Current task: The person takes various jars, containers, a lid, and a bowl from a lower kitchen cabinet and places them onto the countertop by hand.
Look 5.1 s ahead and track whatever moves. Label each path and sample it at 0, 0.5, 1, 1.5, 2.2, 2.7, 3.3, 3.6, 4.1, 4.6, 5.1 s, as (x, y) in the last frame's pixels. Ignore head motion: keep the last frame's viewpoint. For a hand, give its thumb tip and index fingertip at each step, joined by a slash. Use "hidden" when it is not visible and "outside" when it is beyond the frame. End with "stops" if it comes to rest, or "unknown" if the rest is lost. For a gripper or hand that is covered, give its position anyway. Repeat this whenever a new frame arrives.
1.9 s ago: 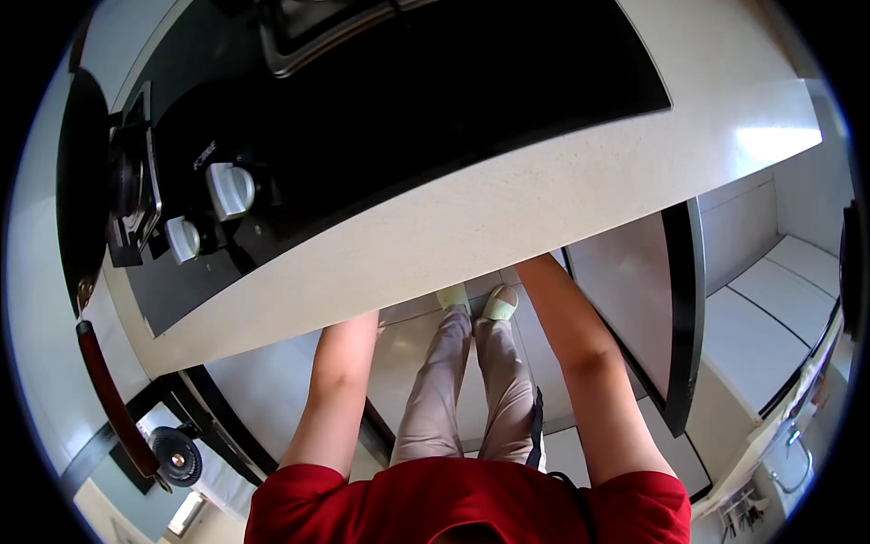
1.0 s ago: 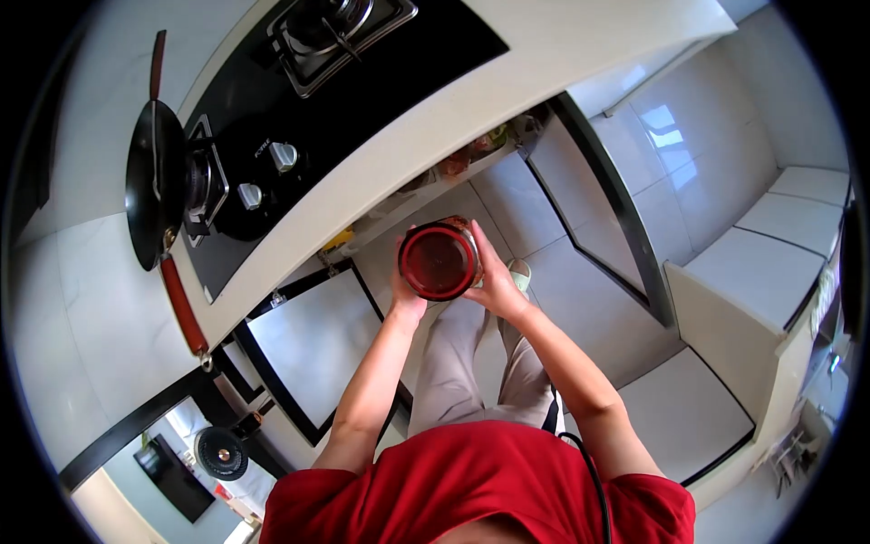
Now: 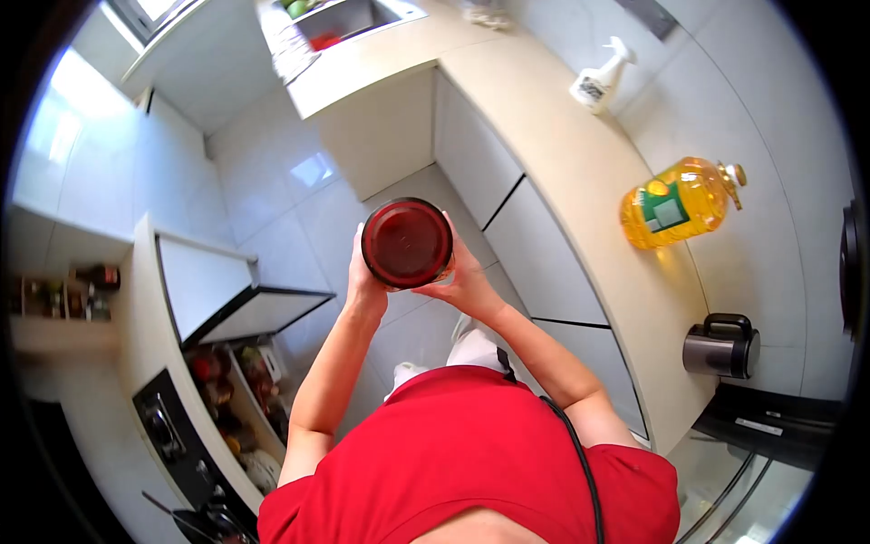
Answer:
large glass jar with dark red lid: (408, 245) (597, 130) (628, 128) stops
left hand: (357, 226)/(389, 222) (580, 103)/(592, 113) (622, 103)/(629, 117) (620, 104)/(630, 118) (562, 91)/(574, 102) (306, 336)/(304, 314) (261, 479)/(250, 464) (233, 452)/(227, 437) (205, 399)/(206, 389) (207, 390)/(206, 382) (211, 390)/(211, 381)
right hand: (415, 291)/(444, 212) (591, 153)/(621, 128) (617, 133)/(646, 128) (616, 132)/(641, 131) (611, 158)/(620, 156) (422, 214)/(405, 216) (244, 389)/(244, 393) (215, 376)/(218, 379) (214, 356)/(213, 358) (213, 363)/(210, 354) (218, 375)/(211, 364)

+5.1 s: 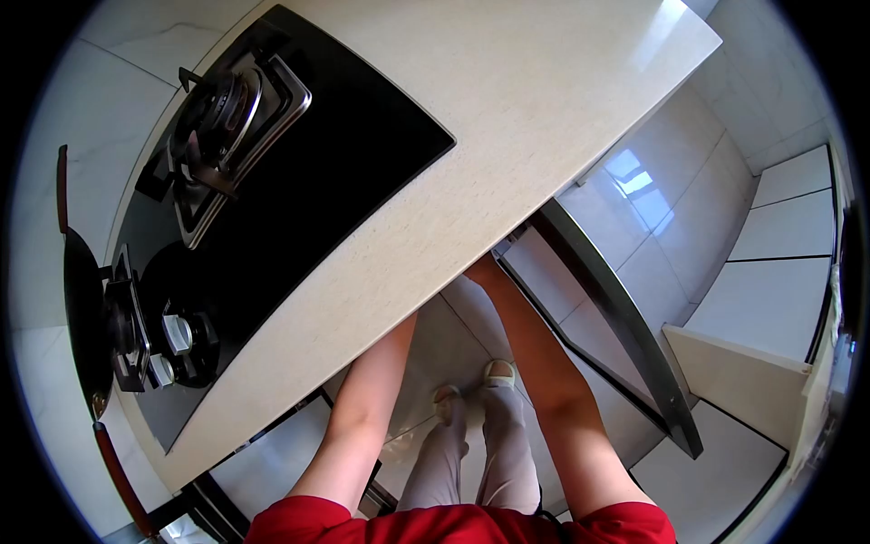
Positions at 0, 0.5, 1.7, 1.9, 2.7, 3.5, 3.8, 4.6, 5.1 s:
left hand: (387, 225)/(406, 212) (393, 285)/(411, 270) unknown
right hand: (434, 246)/(447, 208) (432, 326)/(466, 259) unknown

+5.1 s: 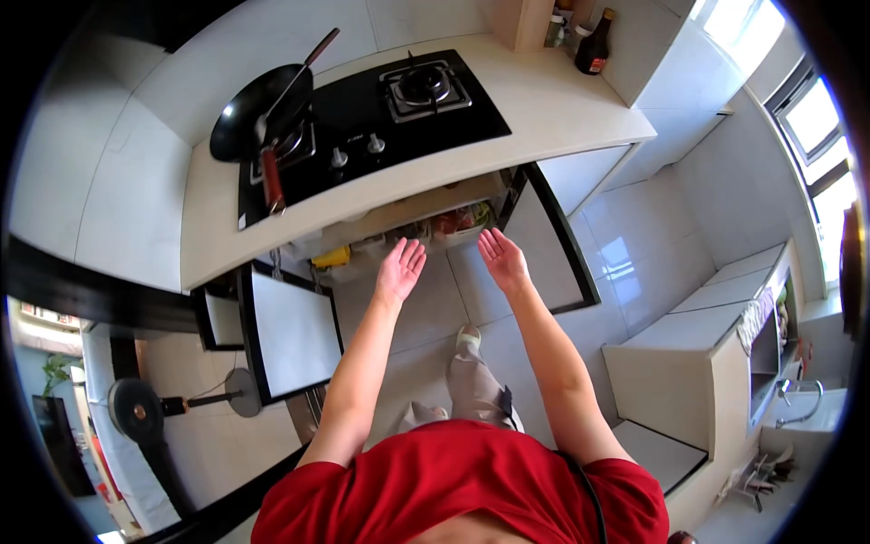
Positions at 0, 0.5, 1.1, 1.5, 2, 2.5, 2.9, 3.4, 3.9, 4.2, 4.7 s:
amber jar with gold lid: hidden hidden (459, 177) (462, 185) (490, 253) (665, 399) (705, 516) outside stops
left hand: (400, 244)/(406, 238) (423, 180)/(428, 177) (453, 182)/(443, 165) (458, 188)/(445, 171) (491, 281)/(478, 251) (648, 426)/(661, 387) (693, 532)/(717, 507) outside outside/(686, 536) (660, 432)/(653, 415) (381, 289)/(384, 287)
right hand: (502, 234)/(493, 227) (485, 185)/(482, 180) (455, 181)/(464, 166) (455, 188)/(468, 172) (484, 286)/(513, 263) (645, 429)/(679, 420) (687, 528)/(700, 536) outside outside (672, 484)/(675, 474) (528, 336)/(523, 325)

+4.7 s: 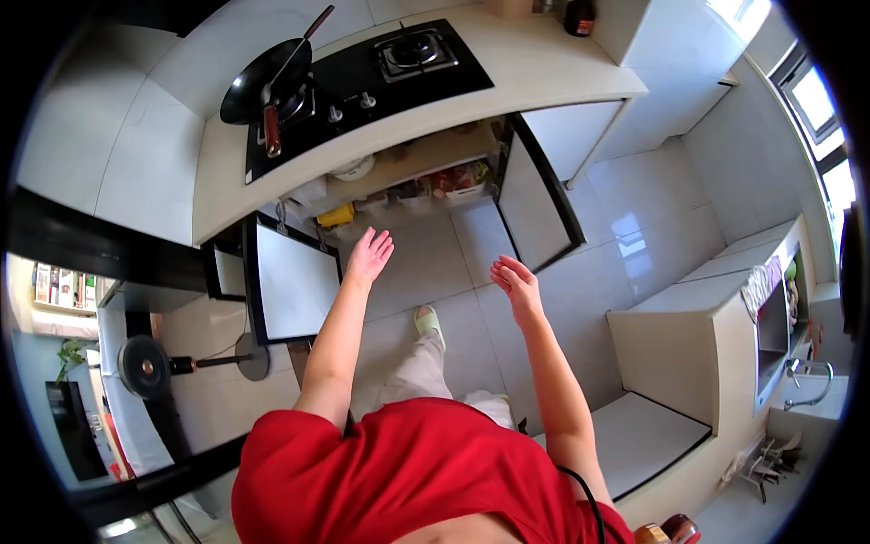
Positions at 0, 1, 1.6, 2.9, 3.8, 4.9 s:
clear jar with yellow lid: hidden (399, 154) (410, 181) outside outside outside
left hand: (369, 226)/(374, 228) (406, 155)/(384, 146) (420, 200)/(407, 186) outside/(651, 534) (549, 317)/(548, 306) (319, 172)/(323, 171)
right hand: (506, 266)/(503, 257) (407, 156)/(413, 140) (421, 201)/(429, 181) (622, 543)/outside (595, 403)/(596, 392) (388, 146)/(388, 147)

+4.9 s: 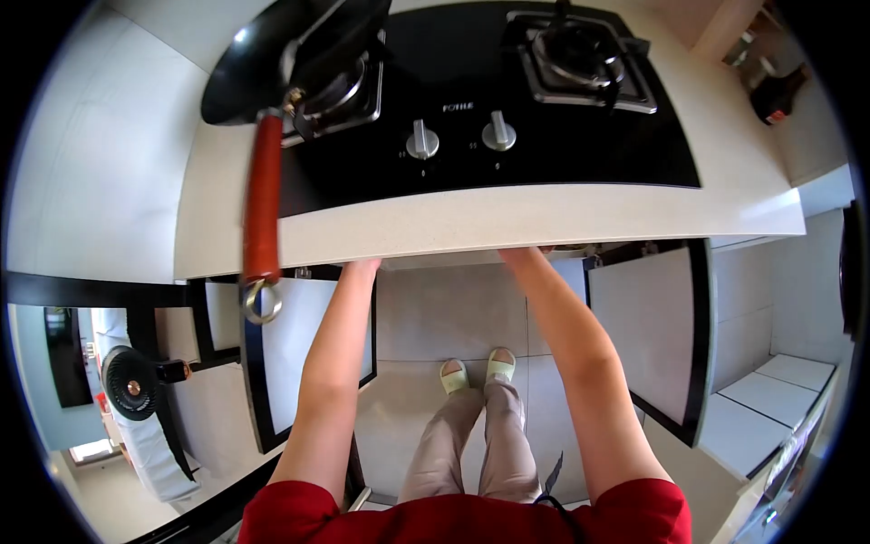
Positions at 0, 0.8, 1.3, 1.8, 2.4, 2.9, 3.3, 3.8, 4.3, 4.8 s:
white floral enamel lid: hidden hidden hidden (444, 271) (546, 402) outside hidden hidden hidden hidden
left hand: (369, 212)/(375, 206) (335, 216)/(334, 210) (353, 210)/(348, 203) (437, 238)/(432, 223) (533, 414)/(549, 387) outside unknown
right hand: (495, 203)/(492, 198) (505, 235)/(506, 227) (489, 229)/(491, 221) (453, 228)/(460, 215) (546, 414)/(554, 392) outside unknown

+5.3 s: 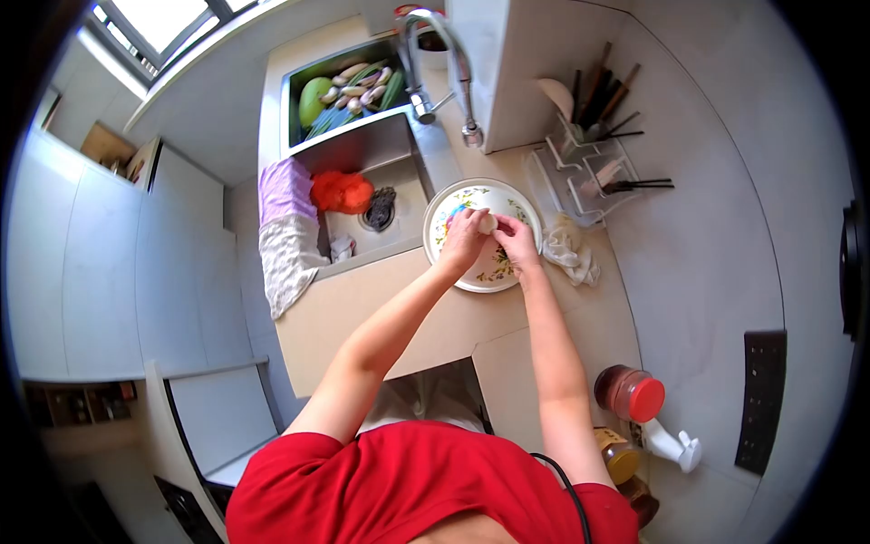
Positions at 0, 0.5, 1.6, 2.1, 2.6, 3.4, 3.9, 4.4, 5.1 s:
white floral enamel lid: (483, 234) (446, 266) hidden hidden hidden hidden hidden hidden hidden
left hand: (485, 234)/(488, 210) (327, 381)/(327, 369) outside outside outside outside outside outside outside
right hand: (492, 230)/(492, 217) (447, 289)/(441, 278) outside (251, 537)/(252, 538) (239, 527)/(238, 525) (240, 522)/(239, 521) (245, 523)/(244, 522) (252, 527)/(251, 526) outside/(273, 543)

